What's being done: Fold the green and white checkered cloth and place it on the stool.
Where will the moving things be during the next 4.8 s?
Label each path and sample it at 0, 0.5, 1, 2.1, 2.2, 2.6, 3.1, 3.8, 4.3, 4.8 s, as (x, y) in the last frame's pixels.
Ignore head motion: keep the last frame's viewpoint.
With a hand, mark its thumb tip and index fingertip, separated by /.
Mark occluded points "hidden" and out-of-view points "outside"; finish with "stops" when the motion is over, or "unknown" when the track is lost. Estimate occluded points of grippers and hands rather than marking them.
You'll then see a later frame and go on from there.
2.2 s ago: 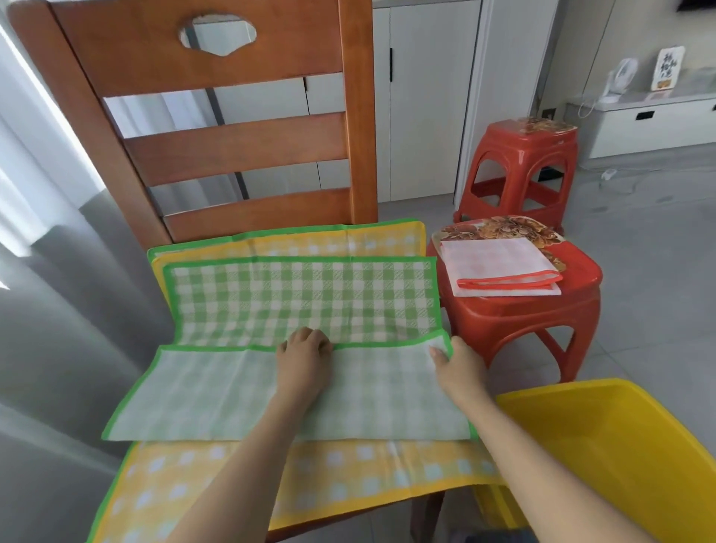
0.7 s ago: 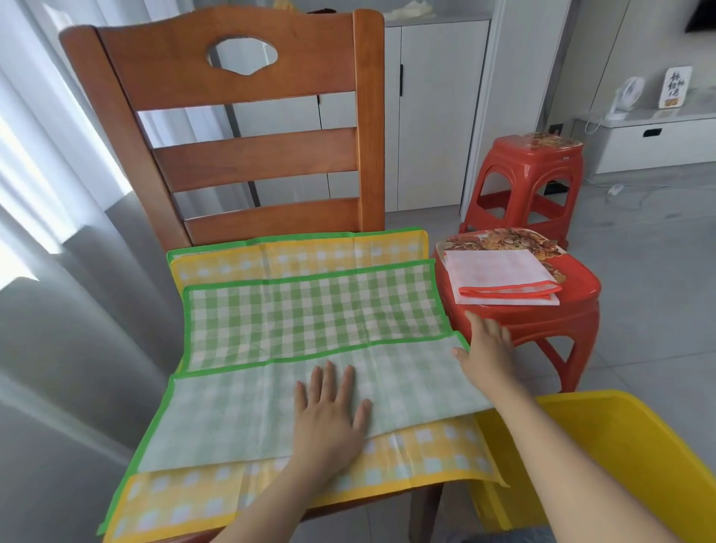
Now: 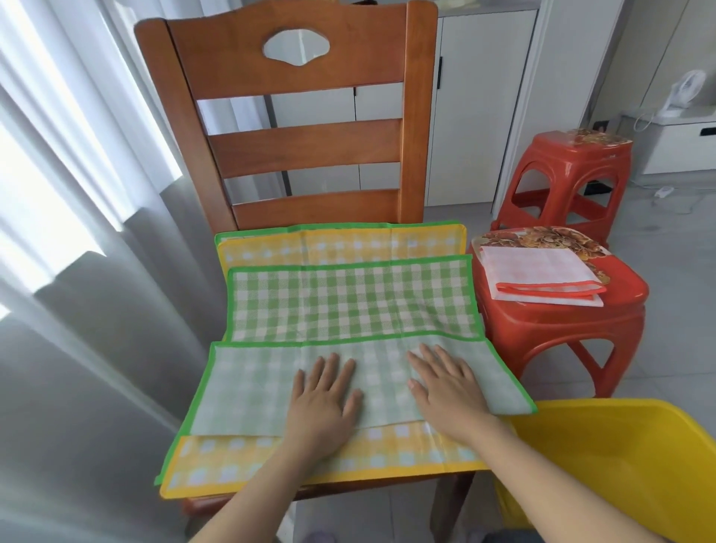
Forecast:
green and white checkered cloth: (352, 345) (353, 344) (354, 343) (351, 346) (351, 345) (356, 340) (352, 386) (351, 388) (351, 397) (345, 396)
left hand: (358, 386)/(351, 352) (310, 395)/(302, 360) (300, 344)/(300, 334) (319, 271)/(321, 274) (317, 268)/(321, 271) (318, 259)/(324, 263) (317, 384)/(325, 386) (342, 420)/(332, 411) (342, 423)/(334, 423) (337, 439)/(330, 442)
right hand: (411, 374)/(410, 345) (361, 379)/(365, 349) (355, 362)/(365, 344) (359, 363)/(370, 350) (360, 363)/(371, 349) (366, 360)/(371, 343) (370, 381)/(373, 361) (361, 418)/(365, 412) (350, 451)/(357, 408) (350, 447)/(363, 429)

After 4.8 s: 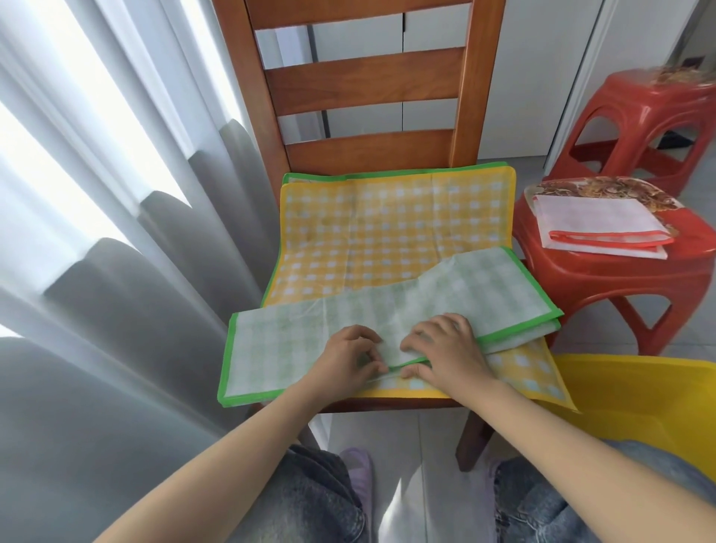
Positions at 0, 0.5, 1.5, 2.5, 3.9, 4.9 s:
green and white checkered cloth: (392, 327) (393, 327) (380, 329) (382, 331) (401, 324) (429, 322)
left hand: (383, 363)/(377, 365) (380, 312)/(369, 288) (409, 304)/(388, 280) (399, 304)/(390, 278) (245, 305)/(241, 299) (349, 244)/(337, 248)
right hand: (396, 369)/(407, 357) (397, 369)/(403, 360) (443, 310)/(459, 292) (418, 303)/(418, 278) (325, 364)/(334, 306) (388, 290)/(383, 289)

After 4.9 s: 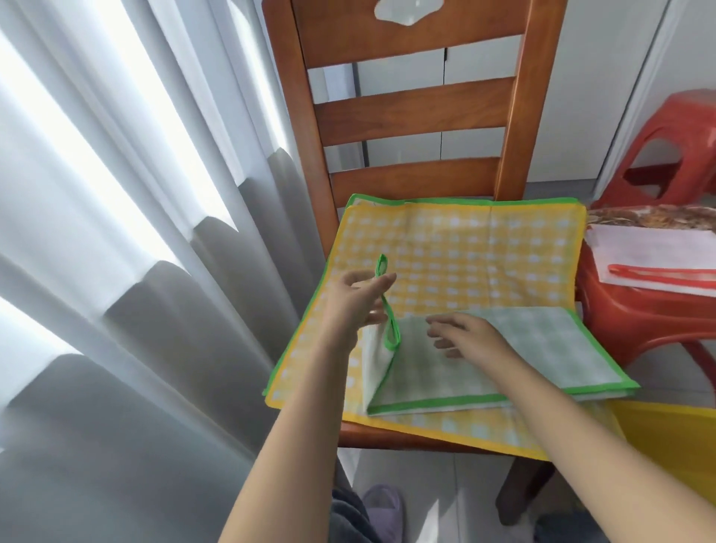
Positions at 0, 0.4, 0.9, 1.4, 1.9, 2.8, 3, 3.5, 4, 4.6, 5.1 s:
green and white checkered cloth: (475, 360) (491, 351) (490, 356) (455, 340) (451, 340) (455, 342) (454, 342) (452, 327) (464, 369) stops
left hand: (392, 274)/(379, 277) (466, 323)/(439, 305) (447, 317)/(443, 307) (411, 328)/(391, 327) (447, 358)/(416, 322) (412, 312)/(395, 309) (409, 310)/(400, 318) (402, 289)/(406, 296) (416, 312)/(416, 324) (443, 347)/(423, 317) (434, 358)/(424, 326)
right hand: (431, 323)/(425, 321) (463, 362)/(472, 380) (460, 379)/(479, 357) (498, 331)/(493, 311) (462, 344)/(469, 314) (485, 318)/(496, 311) (489, 311)/(501, 322) (497, 294)/(495, 295) (488, 306)/(485, 314) (470, 331)/(473, 306) (484, 357)/(489, 323)

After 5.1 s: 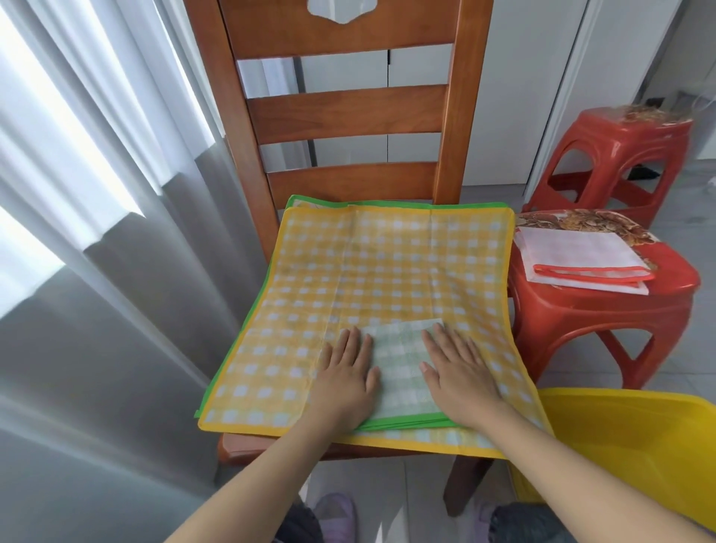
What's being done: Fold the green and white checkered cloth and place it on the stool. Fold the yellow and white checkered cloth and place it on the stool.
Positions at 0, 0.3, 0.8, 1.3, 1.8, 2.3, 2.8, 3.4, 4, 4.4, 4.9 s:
green and white checkered cloth: (401, 374) (401, 373) (460, 327) (578, 244) (572, 250) (574, 250) (585, 249) stops
left hand: (376, 362)/(367, 330) (361, 375)/(335, 366) (417, 328)/(388, 292) (559, 251)/(527, 211) (560, 255)/(525, 231) (561, 253)/(534, 236) (532, 271)/(520, 260) (444, 416)/(438, 391) (463, 475)/(459, 432) (452, 468)/(452, 428) (429, 410)/(427, 421)
right hand: (424, 358)/(428, 324) (442, 362)/(462, 358) (505, 332)/(519, 315) (604, 253)/(652, 214) (589, 260)/(619, 237) (596, 257)/(620, 242) (573, 284)/(574, 258) (496, 421)/(503, 384) (531, 416)/(535, 387) (545, 421)/(536, 396) (566, 390)/(542, 380)

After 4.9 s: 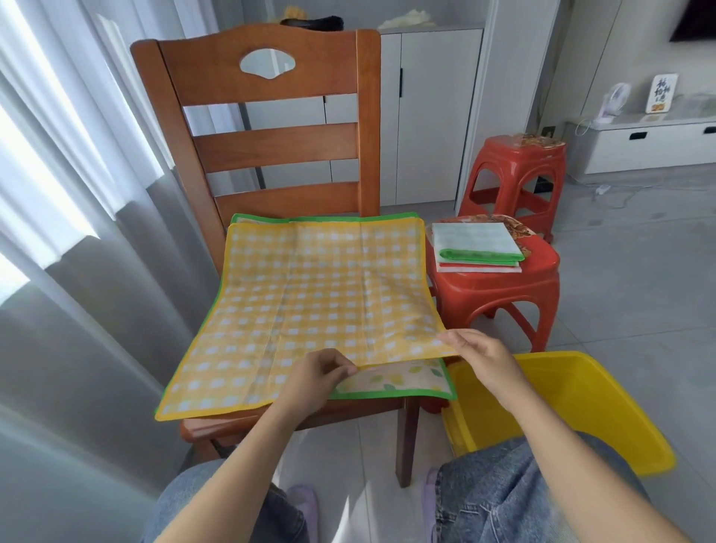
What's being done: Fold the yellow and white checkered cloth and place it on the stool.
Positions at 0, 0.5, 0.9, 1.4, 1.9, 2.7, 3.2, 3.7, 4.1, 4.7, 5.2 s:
yellow and white checkered cloth: (319, 308) (322, 302) (319, 301) (319, 313) (322, 310) (314, 340) (311, 343) (315, 341) (331, 337) (332, 339) (333, 355)
left hand: (355, 366)/(353, 375) (339, 290)/(335, 297) (349, 278)/(355, 282) (356, 291)/(355, 286) (339, 315)/(342, 307) (344, 332)/(339, 315) (352, 339)/(342, 316) (342, 340)/(339, 316) (301, 348)/(298, 323) (266, 334)/(263, 325) (287, 280)/(288, 273)
right hand: (444, 333)/(435, 333) (424, 291)/(436, 319) (425, 288)/(429, 301) (421, 305)/(433, 311) (425, 299)/(431, 292) (423, 312)/(427, 308) (425, 307)/(432, 294) (385, 326)/(384, 306) (346, 336)/(344, 315) (338, 321)/(336, 313) (332, 315)/(336, 311)

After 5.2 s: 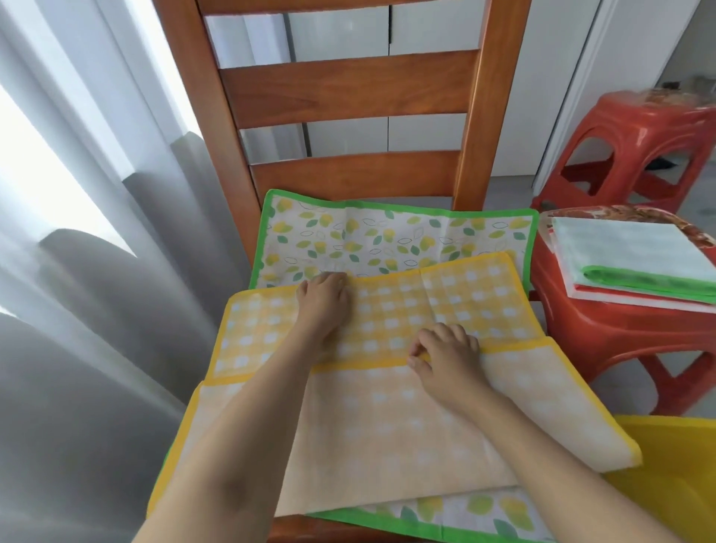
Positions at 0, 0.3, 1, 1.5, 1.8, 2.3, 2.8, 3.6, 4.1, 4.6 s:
yellow and white checkered cloth: (386, 372) (383, 373) (404, 431) (398, 427) (398, 427) (394, 425) (390, 424) (390, 425) (403, 426) (420, 430)
left hand: (342, 288)/(343, 275) (353, 270)/(346, 272) (377, 404)/(365, 408) (375, 467)/(369, 469) (374, 402)/(371, 387) (392, 394)/(377, 352) (388, 389)/(375, 347) (385, 388)/(376, 347) (291, 391)/(278, 356) (202, 395)/(202, 389)
right hand: (407, 351)/(412, 345) (407, 351)/(411, 345) (423, 400)/(414, 385) (421, 465)/(408, 445) (418, 473)/(405, 451) (415, 476)/(408, 462) (417, 432)/(414, 430) (460, 364)/(465, 328) (393, 398)/(394, 354) (322, 422)/(325, 375)

